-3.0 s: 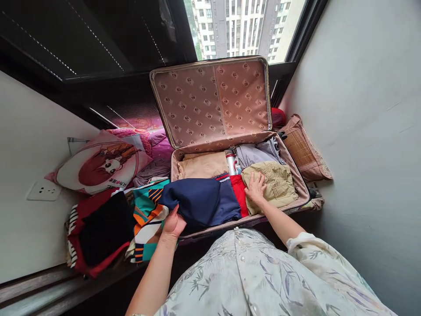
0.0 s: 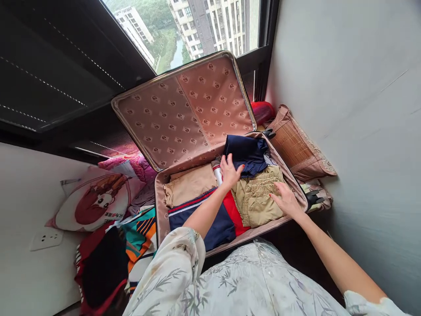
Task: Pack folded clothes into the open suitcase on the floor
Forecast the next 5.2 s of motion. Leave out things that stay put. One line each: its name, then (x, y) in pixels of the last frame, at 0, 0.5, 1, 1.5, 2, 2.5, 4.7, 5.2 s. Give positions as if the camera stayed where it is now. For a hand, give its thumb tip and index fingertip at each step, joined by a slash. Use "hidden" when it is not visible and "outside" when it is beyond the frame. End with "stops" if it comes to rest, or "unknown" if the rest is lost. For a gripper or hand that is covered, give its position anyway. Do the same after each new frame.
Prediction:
navy blue shorts: (247, 154) (247, 154) (244, 154) (239, 154) (245, 156) (242, 159) (239, 171) (239, 171)
left hand: (243, 168)/(233, 156) (236, 160)/(230, 153) unknown
right hand: (271, 194)/(270, 182) (261, 178)/(258, 172) (264, 176)/(262, 171) (262, 162)/(271, 150) (259, 165)/(261, 155) (255, 163)/(258, 150) (246, 189)/(252, 175) (248, 202)/(253, 190)

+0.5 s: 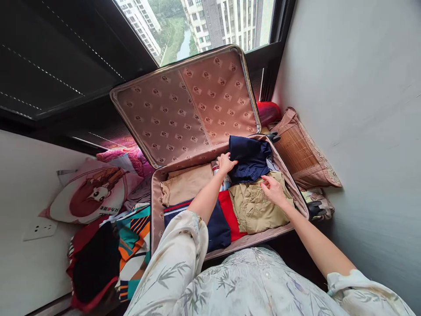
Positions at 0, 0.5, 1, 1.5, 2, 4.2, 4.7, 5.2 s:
navy blue shorts: (249, 158) (246, 158) (242, 158) (248, 161) (244, 162) (240, 175) stops
right hand: (262, 184)/(259, 177) (266, 182)/(263, 177) (265, 168)/(275, 155) (261, 170)/(263, 159) (257, 167)/(261, 154) (246, 195)/(253, 181) (247, 208)/(253, 196) (245, 208)/(250, 196)

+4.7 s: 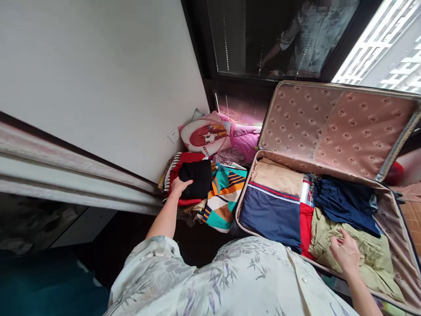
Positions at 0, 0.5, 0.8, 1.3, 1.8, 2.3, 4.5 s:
black folded garment: (196, 178) (194, 175) (199, 177) (204, 175) (202, 175) (240, 176) (285, 177)
left hand: (193, 180)/(182, 178) (187, 175)/(181, 172) (195, 180)/(189, 176) (195, 184)/(196, 173) (197, 184)/(192, 172) (244, 184)/(236, 169) (262, 166)/(259, 157)
right hand: (333, 235)/(338, 229) (331, 233)/(334, 227) (325, 231)/(327, 224) (318, 227)/(321, 220) (316, 230)/(316, 223) (290, 212)/(290, 195) (309, 182)/(306, 181)

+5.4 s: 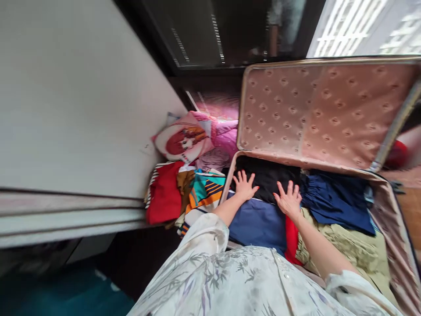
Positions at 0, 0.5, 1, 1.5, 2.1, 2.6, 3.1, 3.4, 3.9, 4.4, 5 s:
teal, orange and white patterned garment: (205, 195) (205, 195) (207, 205) (215, 201) (203, 213) (209, 212) (236, 219) (300, 201) (321, 188) (313, 189) (324, 184)
left hand: (258, 188)/(253, 175) (202, 239)/(204, 231) (187, 228)/(185, 219) (197, 224)/(189, 214) (197, 224)/(193, 213) (191, 228)/(193, 220) (211, 228)/(221, 213) (284, 203)/(288, 194) (313, 187)/(316, 173) (309, 201)/(314, 187) (289, 227)/(298, 211)
right hand: (275, 195)/(278, 183) (276, 194)/(280, 183) (243, 199)/(245, 187) (211, 189)/(213, 171) (196, 220)/(196, 221) (197, 220)/(201, 214) unknown

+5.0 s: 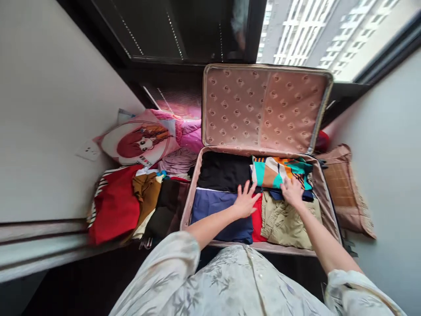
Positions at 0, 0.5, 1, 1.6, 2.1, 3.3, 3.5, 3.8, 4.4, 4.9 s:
red folded garment: (116, 205) (116, 205) (120, 205) (121, 206) (118, 206) (127, 212) (112, 218) (107, 223) (210, 208) (233, 173)
left hand: (256, 211)/(262, 195) (170, 230)/(172, 220) (123, 227)/(109, 221) (103, 205)/(106, 204) (88, 230)/(78, 228) unknown
right hand: (283, 184)/(285, 177) (230, 196)/(229, 189) (163, 214)/(159, 210) (132, 218)/(127, 220) (137, 186)/(135, 184) (122, 187)/(118, 185) (111, 197)/(105, 199) (110, 223)/(116, 214) (228, 210)/(235, 206) (255, 173)/(264, 167)

